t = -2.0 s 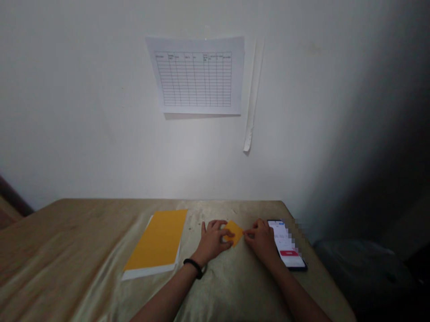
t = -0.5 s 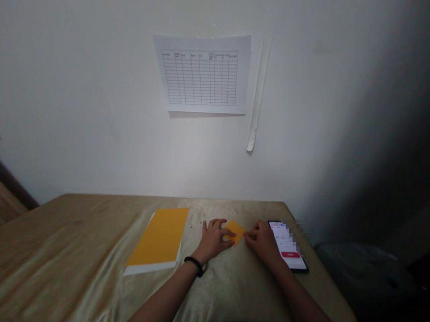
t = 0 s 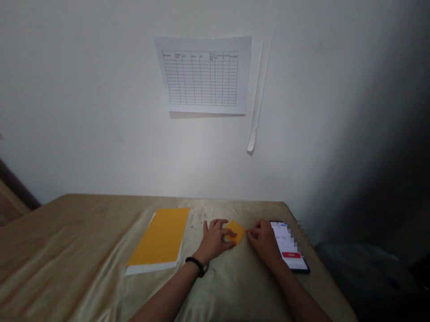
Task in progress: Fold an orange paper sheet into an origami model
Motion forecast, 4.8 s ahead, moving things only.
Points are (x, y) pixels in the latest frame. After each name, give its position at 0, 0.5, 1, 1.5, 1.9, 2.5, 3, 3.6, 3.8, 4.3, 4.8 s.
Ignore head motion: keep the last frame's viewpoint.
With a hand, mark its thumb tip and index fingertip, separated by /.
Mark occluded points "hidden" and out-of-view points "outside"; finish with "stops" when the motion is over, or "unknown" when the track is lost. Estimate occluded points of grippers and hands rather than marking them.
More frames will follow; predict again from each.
left hand: (235, 246)/(236, 236) (238, 247)/(235, 236) (236, 248)/(235, 236) (233, 243)/(236, 233) (230, 232)/(229, 236) (231, 235)/(232, 227) stops
right hand: (249, 232)/(247, 234) (242, 244)/(240, 246) (249, 232)/(247, 232) (247, 235)/(246, 236) (248, 236)/(247, 240) (246, 236)/(245, 238) (247, 227)/(246, 229) (249, 226)/(246, 221) (247, 229)/(244, 229) (244, 239)/(241, 239) (249, 238)/(246, 240)

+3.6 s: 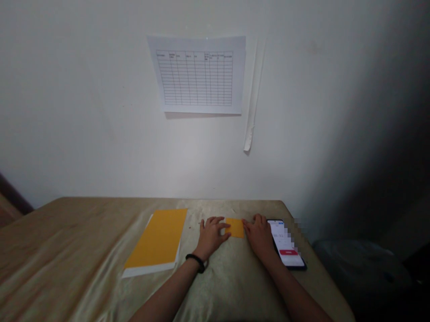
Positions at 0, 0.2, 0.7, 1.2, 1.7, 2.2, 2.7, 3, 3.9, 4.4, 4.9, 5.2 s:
left hand: (229, 235)/(230, 227) (229, 235)/(230, 227) (229, 235)/(230, 227) (229, 235)/(230, 227) (229, 235)/(230, 227) (229, 235)/(230, 227) (228, 233)/(230, 227) (225, 232)/(225, 230) stops
right hand: (247, 225)/(244, 221) (245, 228)/(242, 228) (242, 238)/(239, 239) (247, 237)/(244, 239) (245, 230)/(243, 230) (245, 226)/(243, 220) (242, 233)/(237, 226) (243, 235)/(241, 234) (232, 229)/(227, 228) (240, 223)/(237, 222) (230, 231)/(226, 228) (239, 225)/(235, 222)

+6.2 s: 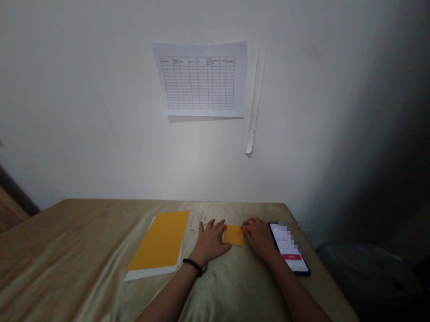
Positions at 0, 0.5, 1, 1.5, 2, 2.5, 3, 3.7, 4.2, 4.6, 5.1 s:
left hand: (230, 247)/(228, 228) (229, 232)/(228, 228) (228, 236)/(237, 230) (227, 236)/(239, 230) (228, 235)/(239, 229) (228, 236)/(239, 230) (227, 236)/(238, 230) (227, 236)/(238, 229) (229, 235)/(238, 228) (228, 236)/(238, 229) (232, 238)/(234, 235)
right hand: (245, 228)/(240, 230) (244, 230)/(240, 231) (244, 231)/(240, 230) (246, 231)/(242, 229) (246, 235)/(242, 236) (244, 243)/(242, 245) (243, 243)/(243, 249) (247, 239)/(241, 234) (250, 248)/(244, 252) (252, 243)/(241, 238) (245, 238)/(241, 229)

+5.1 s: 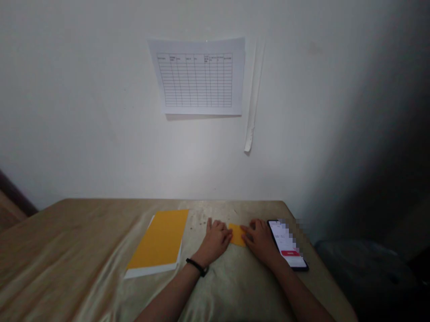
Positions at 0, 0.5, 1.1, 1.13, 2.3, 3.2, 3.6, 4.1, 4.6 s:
right hand: (244, 235)/(241, 226) (247, 240)/(247, 244) (247, 230)/(245, 231) (247, 229)/(245, 230) (251, 227)/(246, 223) (243, 233)/(232, 228) (245, 231)/(238, 223) (246, 227)/(243, 219) (246, 231)/(250, 228)

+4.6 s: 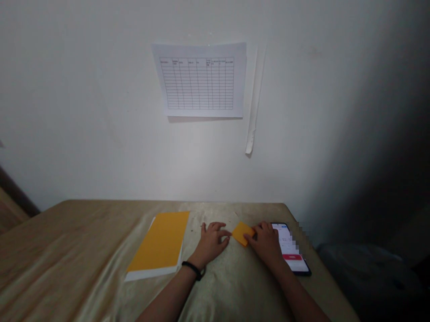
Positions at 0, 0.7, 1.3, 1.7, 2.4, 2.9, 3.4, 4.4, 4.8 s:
small folded orange paper: (243, 233) (250, 224) (235, 237) (237, 236) (237, 234) (236, 236) stops
left hand: (228, 240)/(232, 236) (227, 240)/(232, 229) (223, 235)/(229, 227) (234, 247)/(232, 235) (224, 239)/(229, 233) (230, 242)/(236, 236) (235, 245)/(238, 235) stops
right hand: (247, 233)/(251, 231) (256, 228)/(255, 217) (240, 245)/(236, 239) (250, 238)/(238, 229) (247, 241)/(242, 232) (245, 241)/(242, 238) (251, 229)/(249, 231) (246, 235)/(245, 237) (244, 243)/(243, 245)

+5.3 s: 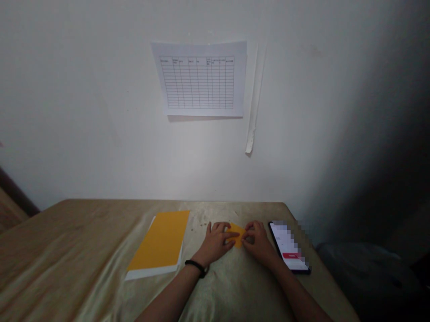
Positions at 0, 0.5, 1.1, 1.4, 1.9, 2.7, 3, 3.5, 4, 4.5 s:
left hand: (234, 243)/(239, 235) (234, 243)/(239, 235) (235, 245)/(239, 236) (238, 250)/(238, 236) (231, 245)/(234, 235) (231, 238)/(231, 232) (232, 237)/(234, 228) stops
right hand: (244, 241)/(243, 242) (246, 237)/(245, 238) (248, 229)/(247, 230) (250, 233)/(242, 227) (247, 239)/(245, 239) (249, 238)/(247, 239) (246, 243)/(246, 244) (247, 236)/(247, 237) (251, 229)/(250, 229) (246, 239)/(246, 241)

